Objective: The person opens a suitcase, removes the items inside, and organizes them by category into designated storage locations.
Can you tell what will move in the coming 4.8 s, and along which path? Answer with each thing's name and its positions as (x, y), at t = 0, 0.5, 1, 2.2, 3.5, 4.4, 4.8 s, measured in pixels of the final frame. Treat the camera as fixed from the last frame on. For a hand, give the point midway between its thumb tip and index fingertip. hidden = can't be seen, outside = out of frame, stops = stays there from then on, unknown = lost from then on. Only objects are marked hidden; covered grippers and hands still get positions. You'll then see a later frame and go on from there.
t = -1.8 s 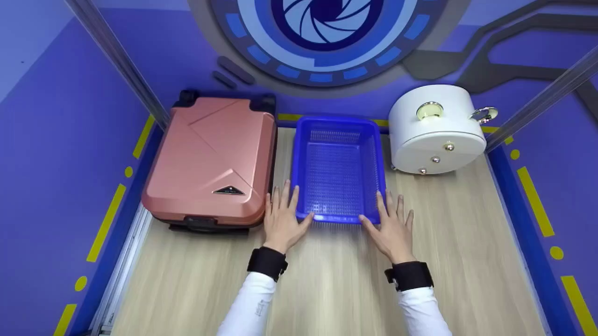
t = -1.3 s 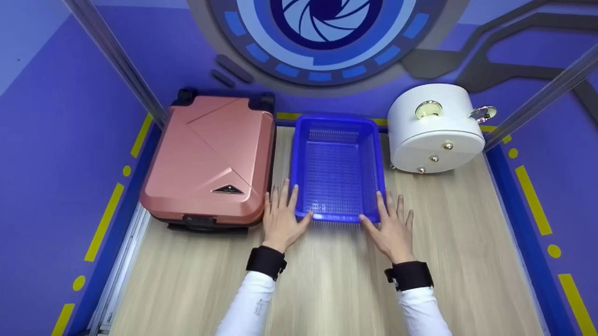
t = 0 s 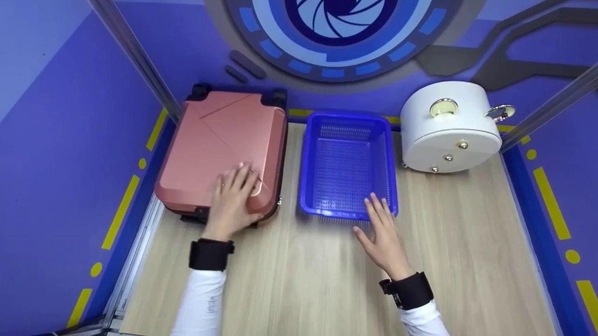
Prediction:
pink hard-shell suitcase: (224, 152) (224, 153) (224, 156) (226, 162) (226, 163) (231, 169) (231, 167)
left hand: (265, 196) (252, 199) (258, 202) (267, 208) (267, 207) (283, 202) (287, 196)
right hand: (364, 217) (352, 219) (337, 222) (297, 224) (296, 224) (303, 234) (307, 228)

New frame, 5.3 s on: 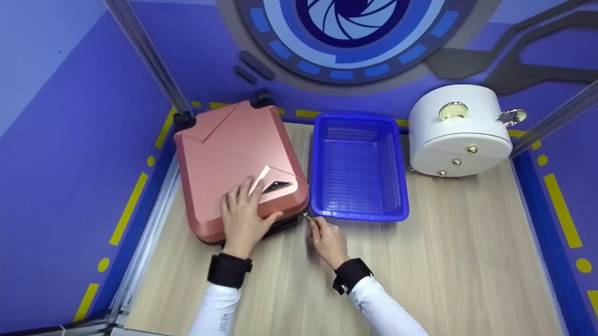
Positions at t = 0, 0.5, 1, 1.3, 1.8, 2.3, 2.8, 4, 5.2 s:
left hand: (276, 200) (247, 209) (248, 210) (250, 209) (255, 205) (261, 203) (271, 201) (261, 217) (288, 189)
right hand: (315, 226) (311, 226) (310, 227) (309, 227) (310, 224) (310, 223) (296, 235) (293, 236) (305, 226)

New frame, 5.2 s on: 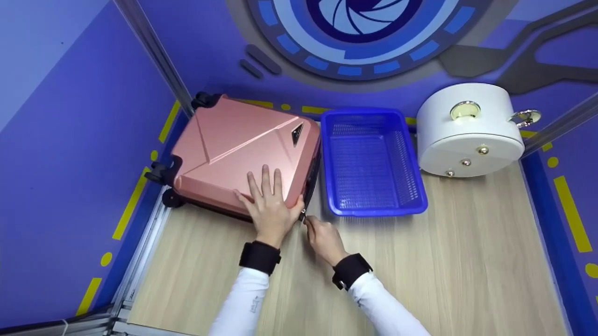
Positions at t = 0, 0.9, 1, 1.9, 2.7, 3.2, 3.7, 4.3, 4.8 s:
left hand: (294, 187) (295, 193) (290, 196) (280, 195) (283, 194) (284, 193) (284, 193) (275, 204) (278, 228)
right hand: (310, 225) (314, 223) (314, 223) (316, 225) (312, 232) (305, 236) (300, 237) (304, 231) (305, 188)

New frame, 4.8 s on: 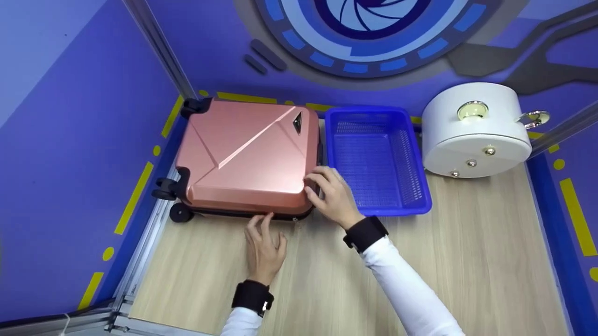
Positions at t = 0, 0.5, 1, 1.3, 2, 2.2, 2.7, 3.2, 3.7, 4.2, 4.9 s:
left hand: (281, 226) (301, 231) (298, 231) (294, 232) (276, 233) (267, 233) (244, 232) (225, 227) (213, 224) (198, 221) (199, 227)
right hand: (309, 186) (288, 189) stops

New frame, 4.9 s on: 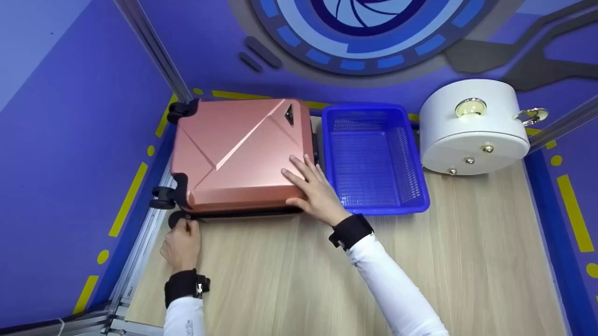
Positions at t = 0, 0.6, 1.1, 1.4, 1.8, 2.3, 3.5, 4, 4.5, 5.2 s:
left hand: (195, 229) (235, 248) (254, 249) (270, 246) (282, 244) (279, 244) (260, 253) (244, 244) (210, 221) (215, 231)
right hand: (288, 190) (302, 177) (283, 184) (283, 177) (276, 178) (267, 189) (269, 188) (269, 189) (270, 190) (268, 209)

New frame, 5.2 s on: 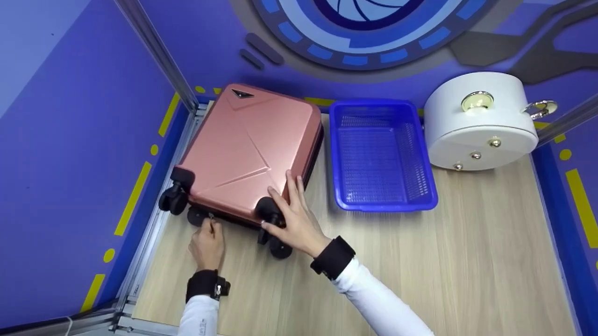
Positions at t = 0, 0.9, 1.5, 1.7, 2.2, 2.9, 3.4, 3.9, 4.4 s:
pink hard-shell suitcase: (251, 153) (241, 162) stops
left hand: (219, 229) (240, 249) (221, 250) (217, 251) (211, 253) (202, 251) (195, 241) (187, 211) (182, 199)
right hand: (272, 207) (292, 198) (292, 198) (292, 198) (292, 198) (292, 200) (292, 200) (292, 200) (291, 204)

